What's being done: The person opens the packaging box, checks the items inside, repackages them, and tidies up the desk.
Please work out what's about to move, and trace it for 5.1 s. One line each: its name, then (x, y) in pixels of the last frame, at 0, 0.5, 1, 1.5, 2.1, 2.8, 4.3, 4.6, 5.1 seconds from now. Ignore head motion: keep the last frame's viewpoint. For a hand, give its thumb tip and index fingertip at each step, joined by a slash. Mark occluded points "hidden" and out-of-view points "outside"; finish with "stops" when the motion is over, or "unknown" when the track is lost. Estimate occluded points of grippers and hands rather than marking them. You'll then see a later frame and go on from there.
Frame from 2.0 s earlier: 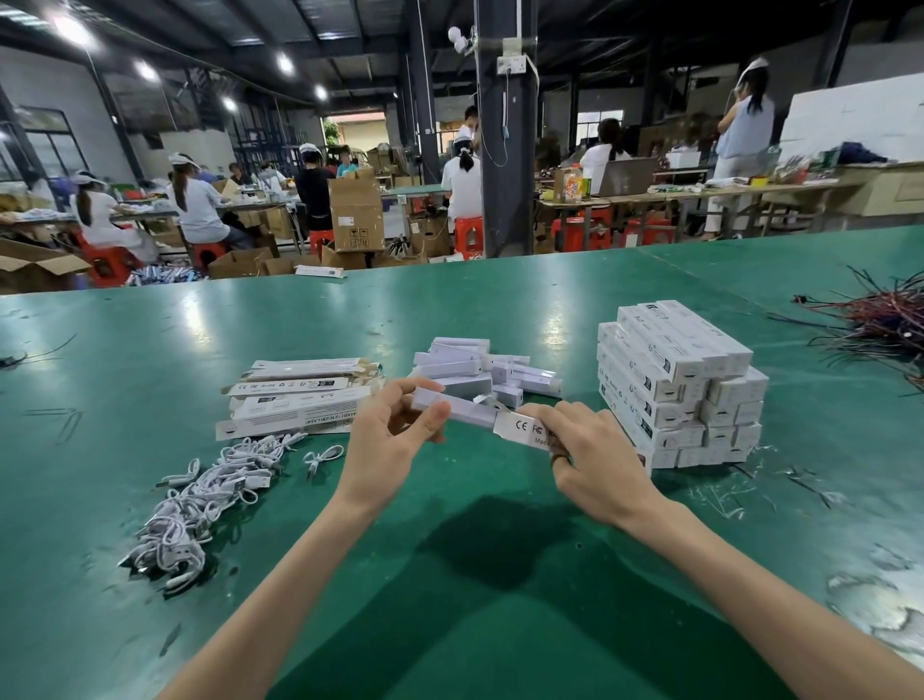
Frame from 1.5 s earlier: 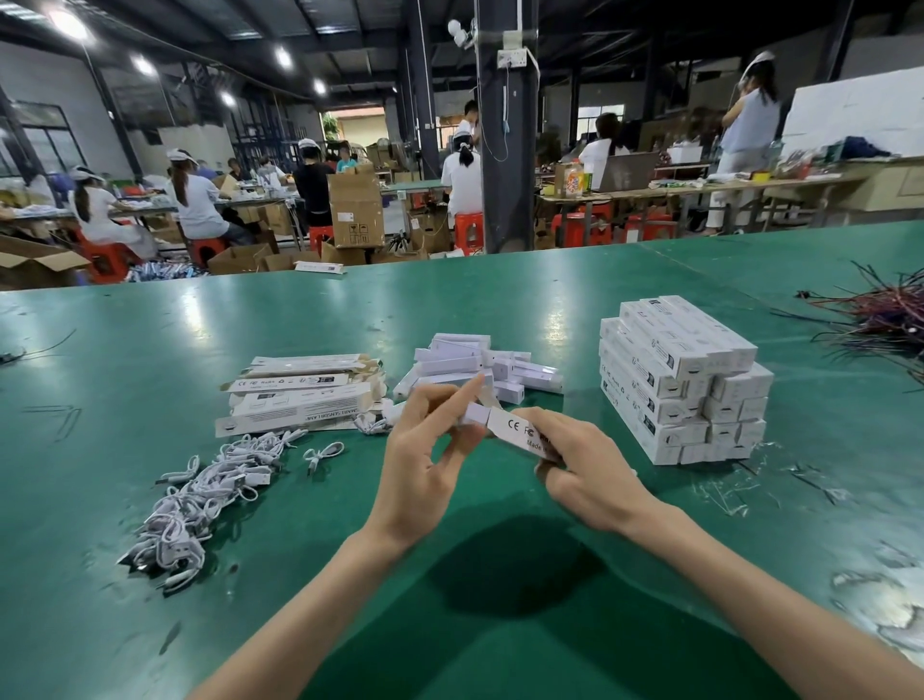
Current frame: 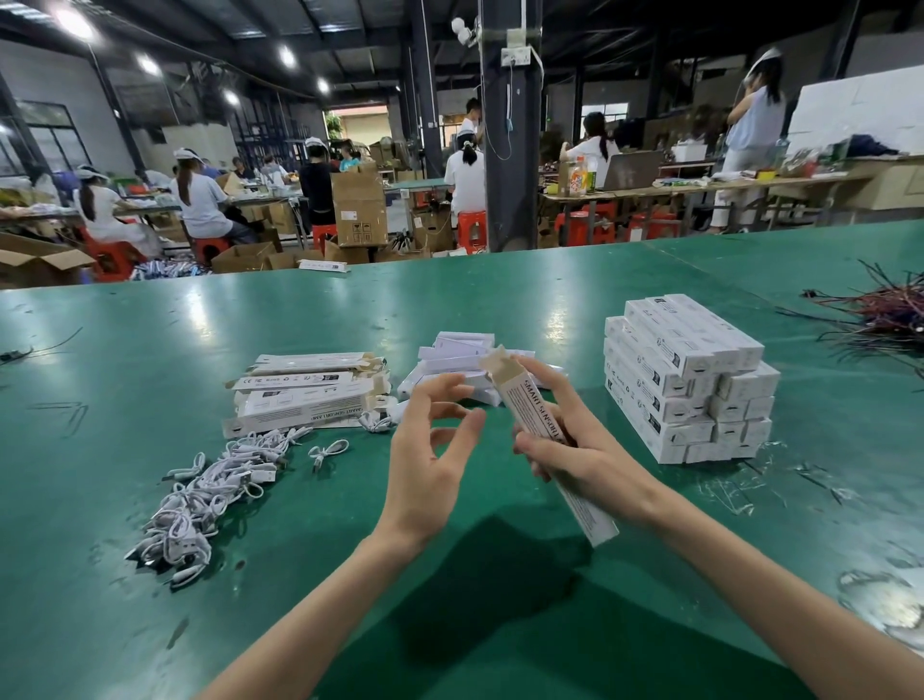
white printed packaging box: (552, 447) (544, 423) (553, 415) (553, 411) (535, 420) (526, 425) (523, 420) (532, 421) (531, 423)
coiled white cable: (329, 453) (351, 438) (459, 415) (487, 399) hidden hidden hidden hidden hidden
left hand: (480, 409)/(472, 382) (335, 432)/(342, 429) (470, 411)/(487, 399) (485, 396)/(494, 399) (492, 416)/(509, 396) (498, 415)/(494, 402) (474, 389)/(467, 370) (487, 402)/(491, 396) (494, 412)/(499, 400)
right hand: (517, 438)/(515, 354) (518, 436)/(535, 353) (528, 424)/(548, 348) (533, 436)/(541, 375) (524, 443)/(516, 387) (518, 449)/(503, 389) (517, 442)/(495, 388) (510, 435)/(516, 383) (506, 437)/(519, 385)

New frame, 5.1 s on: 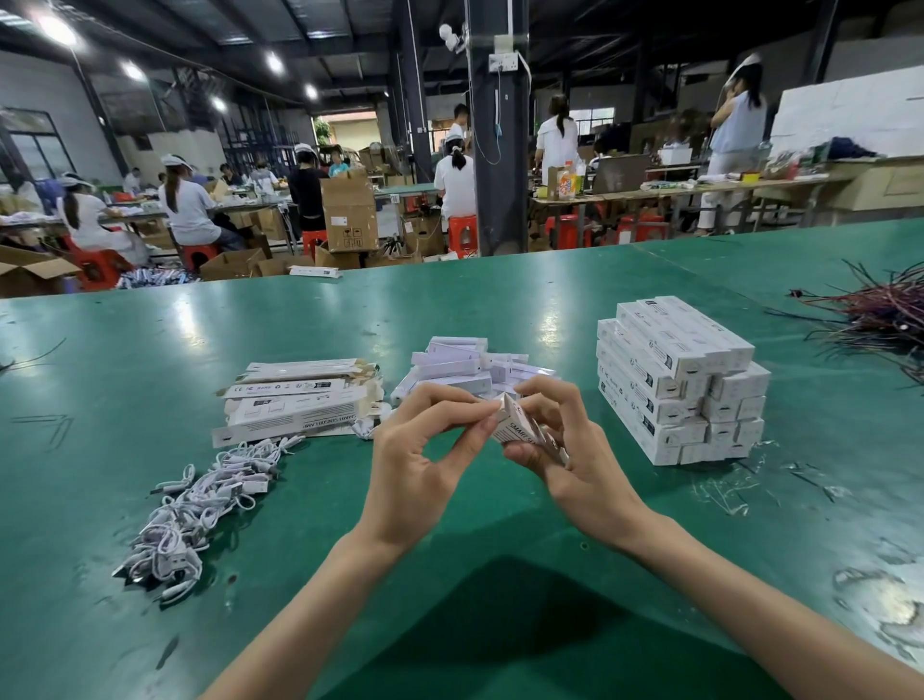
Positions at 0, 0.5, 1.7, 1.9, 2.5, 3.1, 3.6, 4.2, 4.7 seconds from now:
white printed packaging box: (527, 429) (530, 427) (549, 410) (578, 365) (736, 318) stops
white printed packaging box: (292, 416) (292, 416) (292, 416) (292, 416) (292, 416) (292, 416) (292, 416) (293, 410) (427, 349)
left hand: (489, 418)/(494, 406) (486, 418)/(491, 403) (512, 445)/(508, 389) (512, 453)/(488, 378) (512, 469)/(511, 415) (495, 461)/(501, 420) (342, 419)/(331, 384) (326, 414)/(359, 368) (415, 383)/(411, 343)
right hand: (502, 443)/(514, 390) (506, 445)/(507, 391) (520, 431)/(504, 386) (545, 380)/(568, 344) (647, 344)/(664, 341) (654, 348)/(697, 327) (621, 349)/(651, 330) (543, 410)/(548, 389) (529, 433)/(528, 382)

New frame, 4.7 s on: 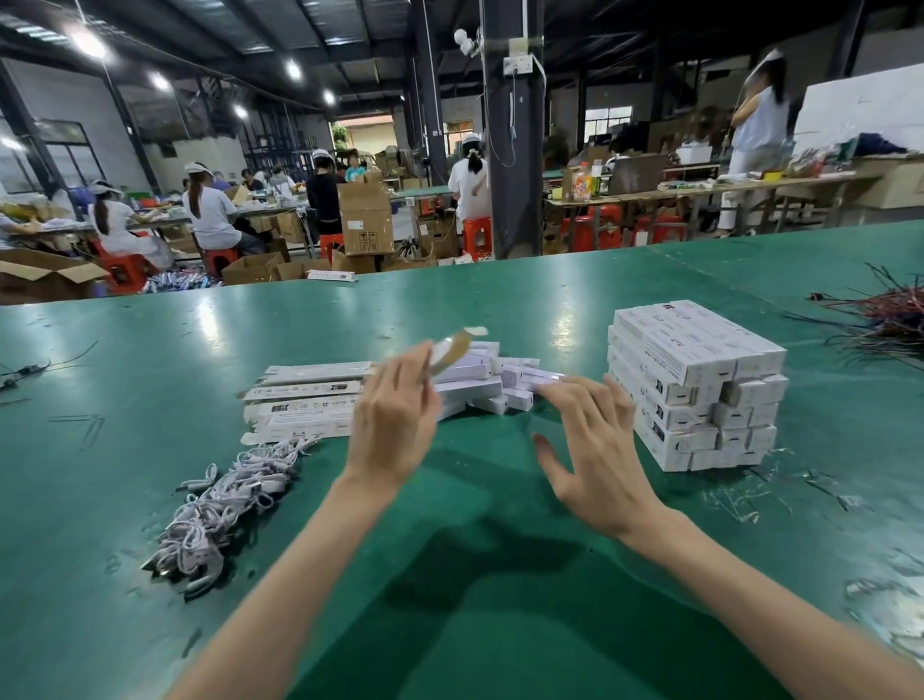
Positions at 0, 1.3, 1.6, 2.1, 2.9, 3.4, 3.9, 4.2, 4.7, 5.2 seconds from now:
white printed packaging box: (433, 361) (537, 442) (569, 471) (618, 517) (618, 531) (593, 539) (519, 463) (525, 454) (543, 431) (559, 418)
white light bar: (425, 418) (425, 418) (425, 418) (425, 418) (425, 418) (425, 418) (425, 418) (425, 418) (430, 412) (441, 390)
left hand: (426, 388)/(422, 349) (529, 440)/(488, 367) (531, 449)/(503, 392) (519, 441)/(524, 441) (517, 442)/(519, 450) (554, 508)/(552, 423) (552, 472)/(523, 446) (551, 483)/(528, 443) (418, 415)/(395, 416) (413, 404)/(396, 390)
right hand: (537, 437)/(536, 388) (516, 426)/(508, 365) (517, 427)/(502, 372) (529, 444)/(527, 428) (520, 462)/(523, 425) (525, 448)/(522, 439) (514, 468)/(509, 412) (505, 480)/(496, 433) (527, 448)/(526, 421) (542, 435)/(543, 410)

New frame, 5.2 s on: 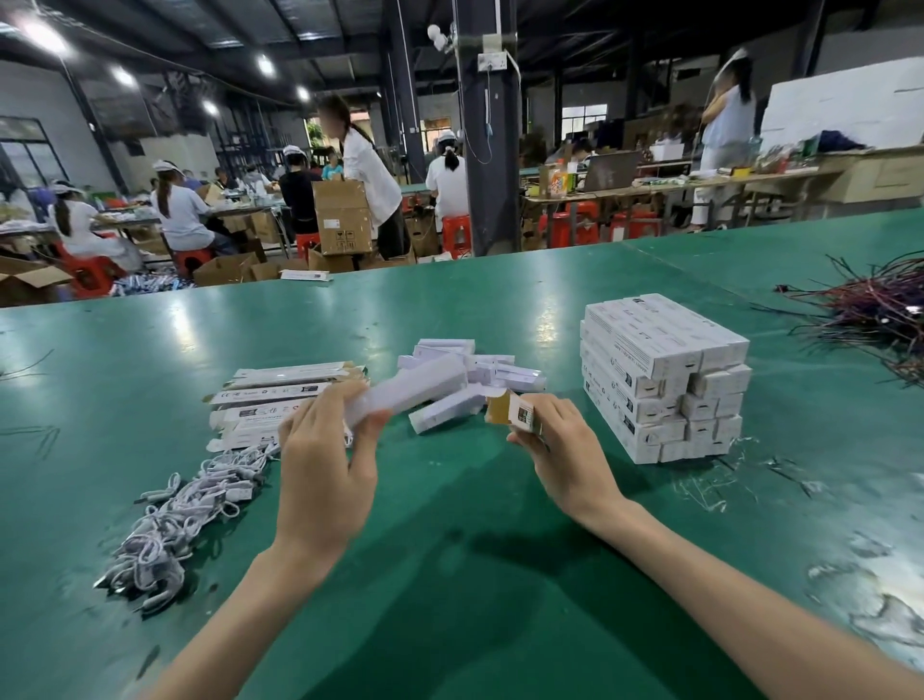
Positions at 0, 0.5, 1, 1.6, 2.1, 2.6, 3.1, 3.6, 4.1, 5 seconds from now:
white printed packaging box: (523, 416) (526, 420) (518, 426) (518, 416) (517, 409) (519, 406) (518, 415) (519, 410) (504, 416) (500, 426)
white light bar: (406, 390) (435, 440) (438, 433) (473, 401) hidden hidden hidden hidden hidden hidden
coiled white cable: (349, 439) (349, 439) (349, 439) (349, 439) (349, 439) (349, 439) (363, 437) (408, 377) hidden hidden
left hand: (379, 406)/(362, 391) (408, 451)/(405, 442) (427, 428)/(413, 436) (483, 402)/(475, 399) (478, 400)/(490, 375) (436, 386)/(446, 365) (371, 434)/(364, 434) (424, 372)/(428, 343) (497, 437)/(510, 424) (459, 414)/(446, 397)
right hand: (515, 432)/(515, 407) (518, 437)/(515, 411) (538, 436)/(513, 419) (512, 438)/(512, 410) (508, 435)/(516, 416) (506, 432)/(515, 410) (503, 438)/(507, 413) (506, 438)/(512, 415) (510, 443)/(503, 426) (501, 449)/(500, 421)

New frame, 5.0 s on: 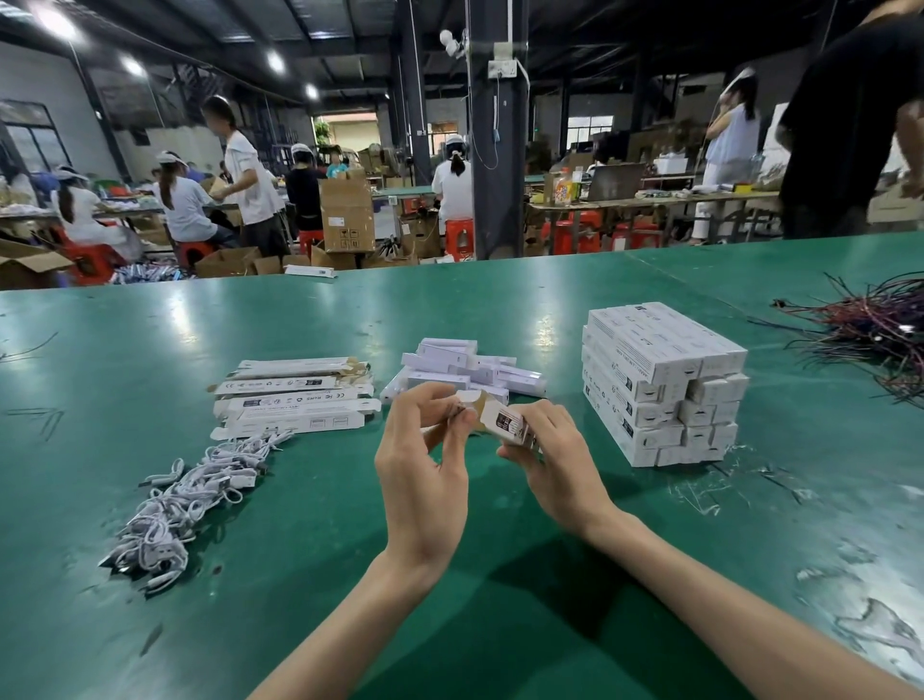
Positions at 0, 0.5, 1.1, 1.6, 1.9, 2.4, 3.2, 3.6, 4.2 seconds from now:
white printed packaging box: (504, 423) (500, 431) (507, 429) (498, 411) (511, 458) (549, 507) (560, 523) stops
left hand: (466, 408)/(455, 391) (461, 401)/(428, 385) (475, 424)/(464, 396) (474, 424)/(460, 377) (470, 419)/(441, 376) (470, 422)/(452, 396) (479, 437)/(486, 436) (487, 439)/(489, 444) (483, 445)/(479, 458)
right hand: (502, 446)/(503, 419) (504, 452)/(499, 426) (501, 447)/(498, 420) (502, 446)/(493, 387) (504, 473)/(474, 381) (487, 472)/(474, 426) (488, 484)/(482, 439) (484, 479)/(473, 437) (486, 484)/(464, 447)

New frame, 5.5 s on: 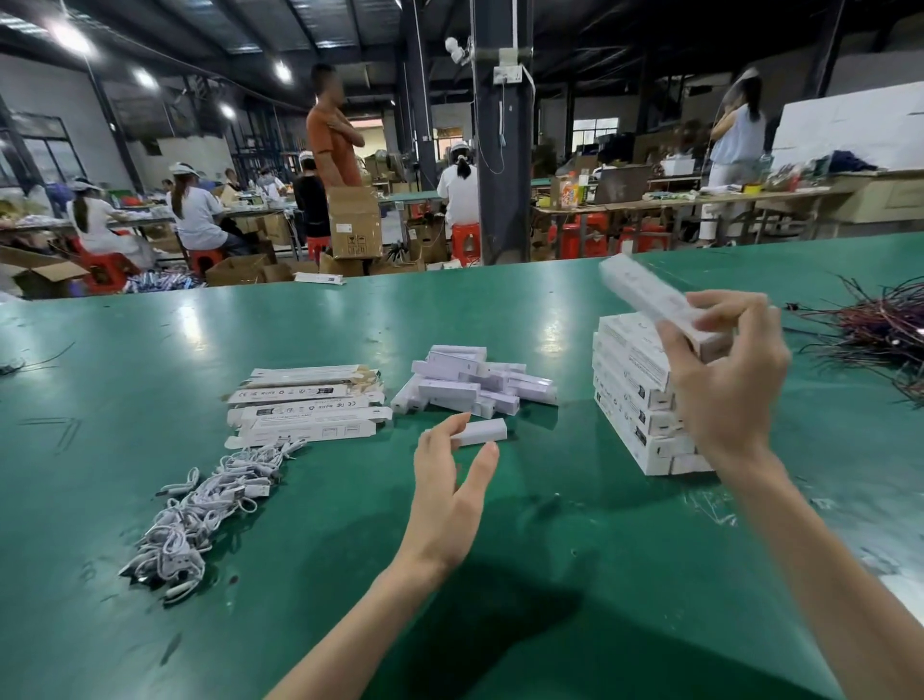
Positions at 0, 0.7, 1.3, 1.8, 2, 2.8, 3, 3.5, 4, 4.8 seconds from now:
white printed packaging box: (661, 306) (690, 341) stops
white light bar: (471, 433) (471, 433) (496, 481) (494, 482) (495, 481) (494, 479) (501, 483) (492, 482) stops
white printed packaging box: (306, 432) (306, 432) (306, 432) (300, 432) (300, 432) (447, 362) (470, 424) (439, 434) (508, 476) (576, 541)
left hand: (493, 443)/(475, 413) (428, 440)/(417, 411) (466, 481)/(468, 467) (362, 429)/(360, 401) (358, 429)/(356, 410) (446, 379)/(446, 369) (505, 434)/(477, 406) (487, 423)/(490, 422) (449, 404)/(412, 383) (486, 424)/(475, 422)
right hand: (661, 320)/(694, 318) (672, 344)/(692, 333) (501, 477)/(493, 443) (502, 474)/(495, 454) (501, 474)/(496, 455) (498, 477)/(492, 446) (501, 479)/(490, 452) (494, 457)/(495, 407) (491, 473)/(490, 460) (514, 493)/(498, 433)

